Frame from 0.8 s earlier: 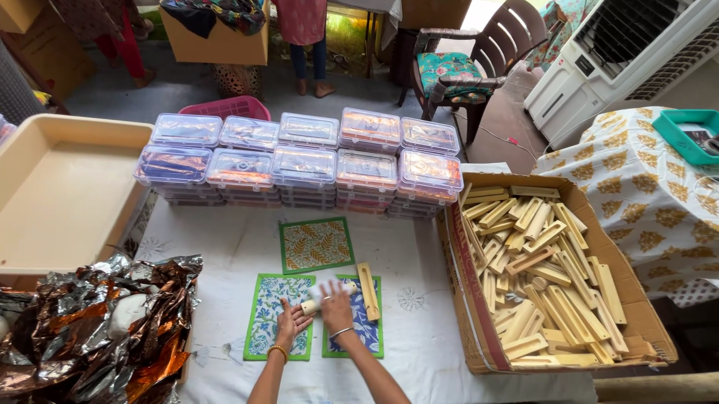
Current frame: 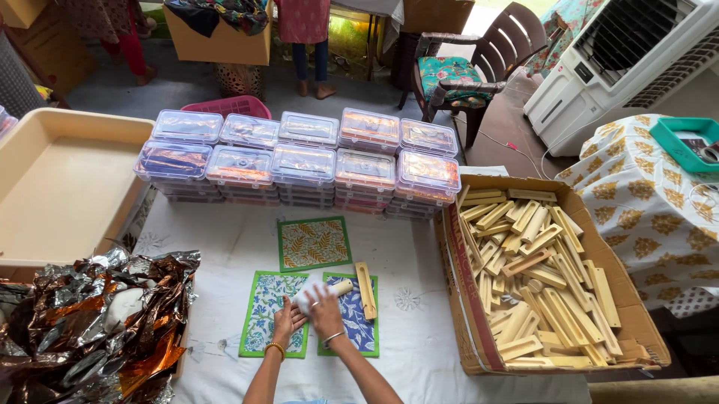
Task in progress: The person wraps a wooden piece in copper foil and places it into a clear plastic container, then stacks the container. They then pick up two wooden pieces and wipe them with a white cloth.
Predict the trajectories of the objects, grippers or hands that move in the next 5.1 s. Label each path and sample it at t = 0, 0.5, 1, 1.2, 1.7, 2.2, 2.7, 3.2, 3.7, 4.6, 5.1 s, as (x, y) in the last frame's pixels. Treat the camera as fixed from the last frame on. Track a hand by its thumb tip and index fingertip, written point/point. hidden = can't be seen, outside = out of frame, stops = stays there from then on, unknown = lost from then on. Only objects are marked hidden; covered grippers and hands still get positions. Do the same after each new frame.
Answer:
slotted wooden piece: (327, 295) (304, 295) (307, 272) (319, 276) (305, 274) (321, 281) (317, 284) (322, 283) (325, 289) (352, 304) (345, 310)
white cloth: (308, 297) (321, 287) (323, 280) (328, 282) (317, 286) (328, 291) (332, 300) (340, 308) (340, 314) (369, 283) (364, 290)
left hand: (286, 294)/(303, 303) (305, 291)/(304, 289) (302, 268)/(302, 264) (320, 277)/(318, 273) (307, 272)/(304, 270) (319, 278)/(316, 272) (307, 270)/(306, 265) (313, 269)/(315, 261) (319, 275)/(323, 270) (341, 297)/(347, 325) (339, 311)/(336, 331)
right hand: (313, 305)/(308, 287) (322, 294)/(320, 280) (320, 292)/(327, 268) (316, 296)/(329, 271) (309, 300)/(323, 270) (316, 303)/(326, 283) (318, 312)/(326, 300) (320, 306)/(316, 300) (319, 308)/(314, 303) (367, 266)/(364, 256) (359, 272)/(360, 267)

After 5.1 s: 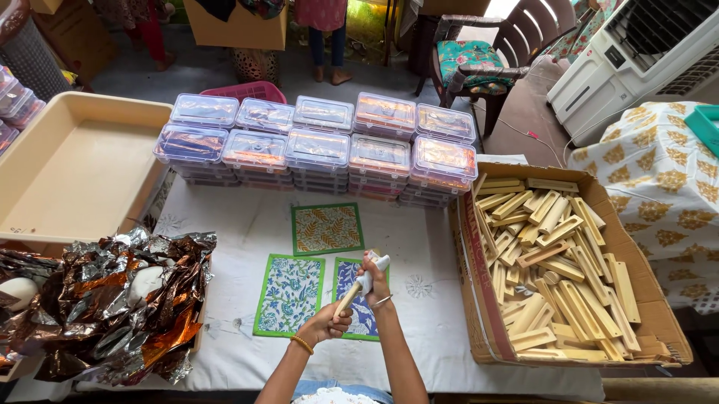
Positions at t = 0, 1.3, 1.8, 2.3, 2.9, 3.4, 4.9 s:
slotted wooden piece: (351, 294) (363, 281) (354, 293) (353, 275) (349, 271) (355, 293) (358, 297)
white cloth: (370, 275) (366, 277) (372, 271) (353, 279) (348, 273) (376, 268) (368, 274)
left hand: (345, 296)/(342, 315) (351, 294)/(355, 314) (345, 300)/(341, 312) (340, 289)/(344, 307) (345, 296)/(336, 297) (348, 301)/(345, 320) (354, 306)/(348, 324)
right hand: (365, 257)/(366, 252) (381, 260)/(355, 263) (369, 255)/(365, 261) (348, 265)/(344, 267) (350, 264)/(339, 272) (384, 256)/(371, 256) (366, 259)/(359, 261)

